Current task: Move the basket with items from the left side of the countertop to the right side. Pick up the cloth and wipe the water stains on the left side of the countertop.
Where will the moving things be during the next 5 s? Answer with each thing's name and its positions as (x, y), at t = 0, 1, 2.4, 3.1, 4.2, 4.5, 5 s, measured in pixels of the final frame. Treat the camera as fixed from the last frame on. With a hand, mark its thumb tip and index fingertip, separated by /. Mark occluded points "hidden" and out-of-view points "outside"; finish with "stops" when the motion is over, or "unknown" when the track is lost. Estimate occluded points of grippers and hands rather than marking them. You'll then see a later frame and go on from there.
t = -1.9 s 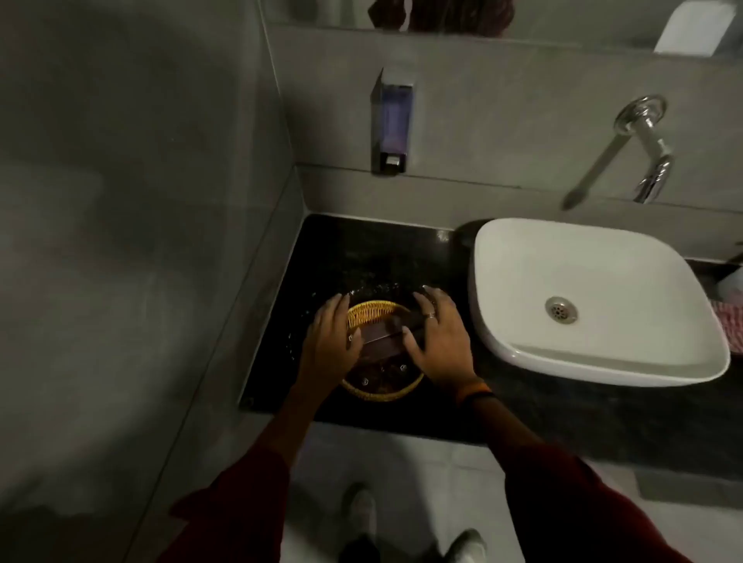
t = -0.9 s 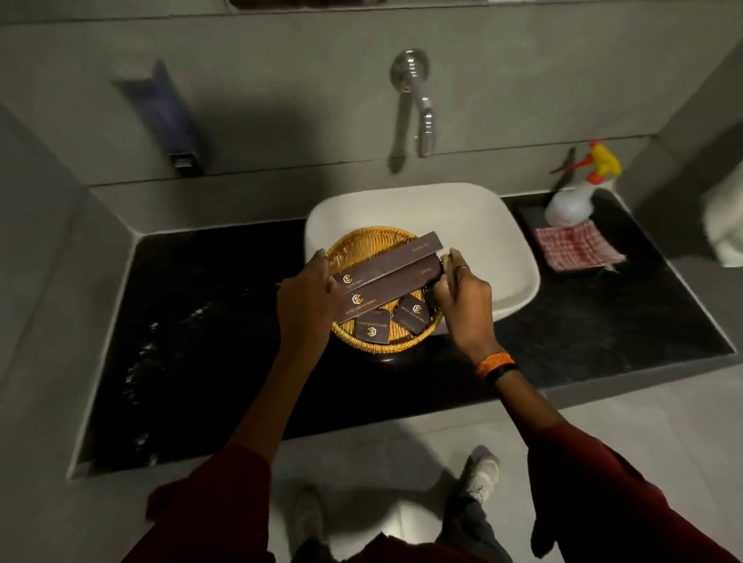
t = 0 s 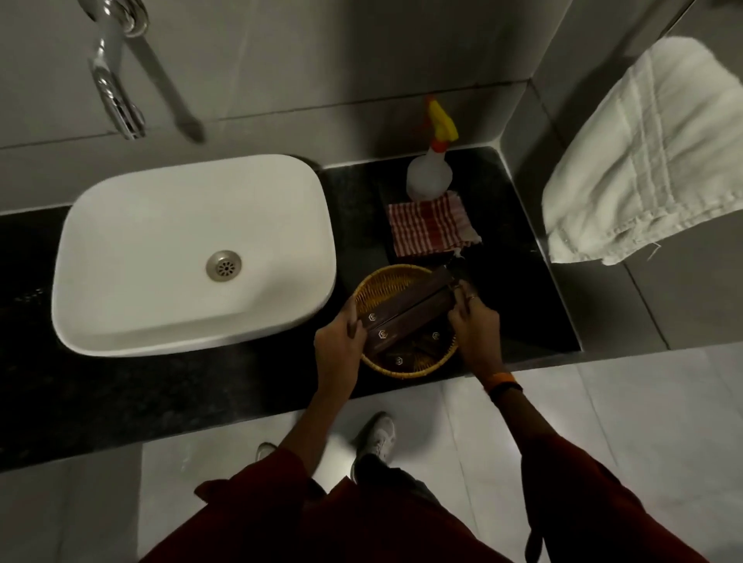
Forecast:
red and white checked cloth: (431, 226) (426, 228) outside (79, 378) outside outside outside
left hand: (360, 321)/(352, 294) (403, 227)/(399, 219) outside outside outside outside/(13, 277) outside
right hand: (455, 307)/(461, 289) (445, 228)/(454, 204) (13, 390)/(19, 386) (29, 367)/(93, 358) outside (11, 392)/(48, 358) (2, 412)/(43, 362)

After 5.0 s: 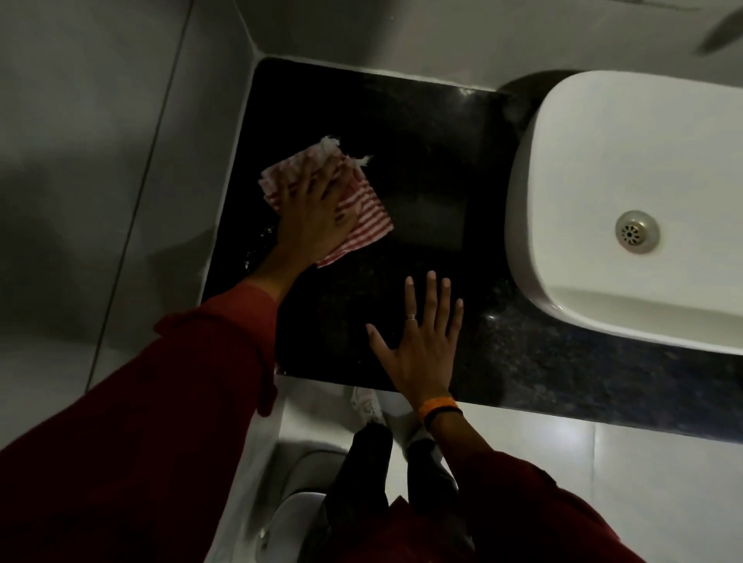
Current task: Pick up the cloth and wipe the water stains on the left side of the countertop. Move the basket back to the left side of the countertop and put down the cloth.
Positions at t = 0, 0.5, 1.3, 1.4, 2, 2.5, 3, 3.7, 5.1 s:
red and white checked cloth: (326, 202) (265, 304) (290, 336) (300, 334) (397, 385) (398, 308) (386, 196) (385, 169) (385, 169)
left hand: (352, 215)/(345, 174) (291, 295)/(253, 268) (231, 286)/(193, 283) (232, 272)/(204, 260) (317, 271)/(304, 250) (317, 268)/(303, 240) (324, 272)/(309, 235) (348, 294)/(330, 252) outside
right hand: (373, 323)/(417, 281) (372, 326)/(416, 282) (267, 382)/(266, 334) (286, 380)/(273, 341) (423, 398)/(392, 388) (380, 328)/(368, 290) (355, 208)/(355, 174) (418, 335)/(448, 292) outside

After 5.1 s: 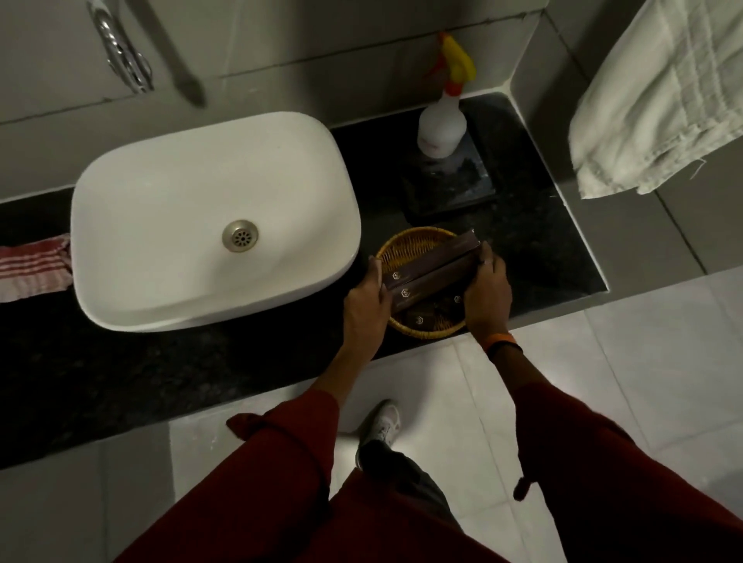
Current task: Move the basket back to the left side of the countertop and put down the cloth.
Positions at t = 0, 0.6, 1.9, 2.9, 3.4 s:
round wicker basket with brown boxes: (427, 283) (191, 406) (64, 370) stops
red and white checked cloth: (35, 268) (35, 268) (36, 268) (404, 151) (449, 182)
left hand: (383, 284)/(370, 255) (151, 420)/(133, 387) (0, 272)/(0, 266) (375, 148)/(360, 136) (422, 200)/(423, 173)
right hand: (471, 275)/(483, 245) (208, 390)/(244, 358) (50, 266)/(70, 245) (422, 142)/(437, 133) (472, 192)/(468, 174)

